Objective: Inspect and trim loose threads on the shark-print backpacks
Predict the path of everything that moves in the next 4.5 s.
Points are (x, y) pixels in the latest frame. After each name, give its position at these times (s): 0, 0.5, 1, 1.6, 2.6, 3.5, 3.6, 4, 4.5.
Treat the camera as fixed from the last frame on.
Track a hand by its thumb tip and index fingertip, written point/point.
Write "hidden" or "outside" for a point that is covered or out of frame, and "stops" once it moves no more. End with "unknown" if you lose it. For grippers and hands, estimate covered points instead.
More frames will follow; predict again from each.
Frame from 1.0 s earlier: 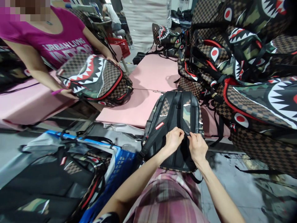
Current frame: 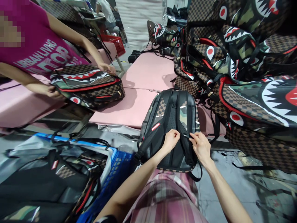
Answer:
small metal thread snips: (188, 136) (187, 132) (185, 132) (191, 130) (194, 133) (184, 134) (185, 134) (192, 132) (191, 134)
left hand: (179, 135)/(180, 136) (184, 137)/(183, 135) (184, 139)/(182, 136) (186, 136)/(185, 135) (178, 131)/(179, 133) (179, 131)/(179, 135) (179, 132)/(179, 136) (177, 137)/(178, 142) (181, 157)/(181, 161)
right hand: (191, 138)/(190, 133) (186, 134)/(186, 130) (186, 133)/(184, 133) (188, 130)/(186, 129) (186, 134)/(187, 132) (187, 135)/(186, 133) (187, 135)/(186, 133) (193, 134)/(193, 131) (185, 134)/(187, 136)

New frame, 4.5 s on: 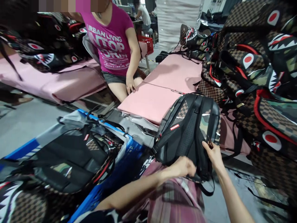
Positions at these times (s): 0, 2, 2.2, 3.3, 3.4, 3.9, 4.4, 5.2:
black-backed camo and checkered backpack: (189, 131) (193, 125) (194, 122) (191, 129) (192, 128) (192, 132) (191, 137) (189, 136)
small metal thread snips: (210, 144) (228, 117) (230, 110) (228, 125) (228, 126) (230, 128) (230, 145) (228, 134)
left hand: (196, 166)/(195, 170) (191, 89)/(193, 89) (205, 87)/(207, 88) (212, 93)/(207, 96) (210, 92)/(206, 94) (214, 117)/(208, 122) (211, 118)/(205, 122) (207, 133)/(205, 134)
right hand: (203, 142)/(204, 145) (217, 117)/(215, 118) (222, 109)/(222, 110) unknown

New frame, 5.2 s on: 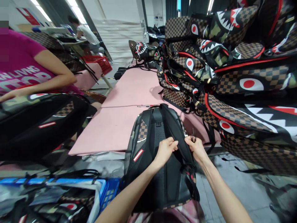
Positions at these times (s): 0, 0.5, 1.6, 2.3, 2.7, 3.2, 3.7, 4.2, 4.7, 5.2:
black-backed camo and checkered backpack: (160, 155) (156, 144) (157, 136) (157, 138) (158, 138) (158, 138) (155, 138) (149, 136) (148, 152) (148, 162)
small metal thread snips: (194, 136) (185, 120) (160, 96) (160, 105) (157, 107) (156, 107) (157, 99) (146, 99) (152, 119) (145, 126)
left hand: (176, 143)/(176, 143) (132, 112)/(130, 105) (150, 108)/(152, 110) (149, 108)/(151, 110) (149, 108)/(150, 109) (149, 107)/(150, 108) (138, 106)/(139, 103) (121, 121)/(128, 125) (123, 132)/(130, 136) (119, 155)/(131, 157)
right hand: (187, 138)/(189, 143) (175, 119)/(174, 120) (154, 98)/(155, 99) (158, 106)/(161, 101) (156, 107)/(157, 108) (156, 107)/(157, 108) (151, 100)/(150, 101) (141, 103)/(146, 106) (145, 116)/(147, 121) (136, 126)/(144, 130)

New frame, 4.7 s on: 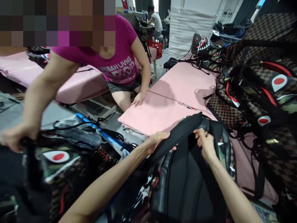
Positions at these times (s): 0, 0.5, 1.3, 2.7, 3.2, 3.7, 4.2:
black-backed camo and checkered backpack: (193, 170) (193, 185) (193, 188) (193, 168) (194, 181) (201, 190) (201, 185)
small metal thread snips: (205, 133) (200, 141) (203, 158) outside outside outside outside
left hand: (173, 133)/(177, 140) (168, 159)/(177, 168) (154, 161)/(163, 162) unknown
right hand: (200, 126)/(196, 131) (191, 135)/(195, 142) (192, 156)/(191, 155) outside outside outside outside

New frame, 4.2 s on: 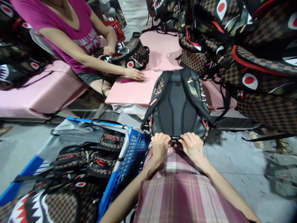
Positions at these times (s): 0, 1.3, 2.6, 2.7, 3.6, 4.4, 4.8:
black-backed camo and checkered backpack: (178, 105) (177, 105) (177, 107) (177, 107) (176, 107) (180, 103) (185, 99)
small metal thread snips: (178, 138) (181, 137) (172, 142) (170, 142) hidden (190, 138) (190, 143)
left hand: (168, 137)/(170, 141) (163, 147)/(165, 154) (162, 145)/(165, 148) (162, 145)/(165, 148) (162, 139)/(164, 142) (171, 130)/(172, 126) (181, 120)/(181, 123)
right hand: (180, 140)/(180, 138) (180, 140)/(180, 134) (176, 144)/(175, 141) (174, 143)/(172, 140) (167, 139)/(168, 141) (192, 132)/(188, 130) (192, 139)/(188, 132)

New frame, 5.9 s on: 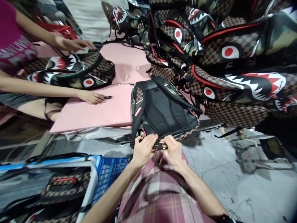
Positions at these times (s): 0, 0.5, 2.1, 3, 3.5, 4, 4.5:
black-backed camo and checkered backpack: (162, 111) (163, 113) (156, 118) (154, 117) (152, 118) (147, 115) (153, 118)
small metal thread snips: (161, 146) (192, 149) (187, 130) (185, 131) (186, 129) (173, 109) (161, 90)
left hand: (158, 146)/(160, 137) (157, 148)/(159, 142) (138, 129)/(143, 131) (130, 132)/(139, 129) (121, 130)/(125, 120) (114, 102)/(114, 98) (128, 89)/(131, 88)
right hand: (167, 146)/(160, 143) (199, 148)/(189, 139) (185, 130)/(187, 126) stops

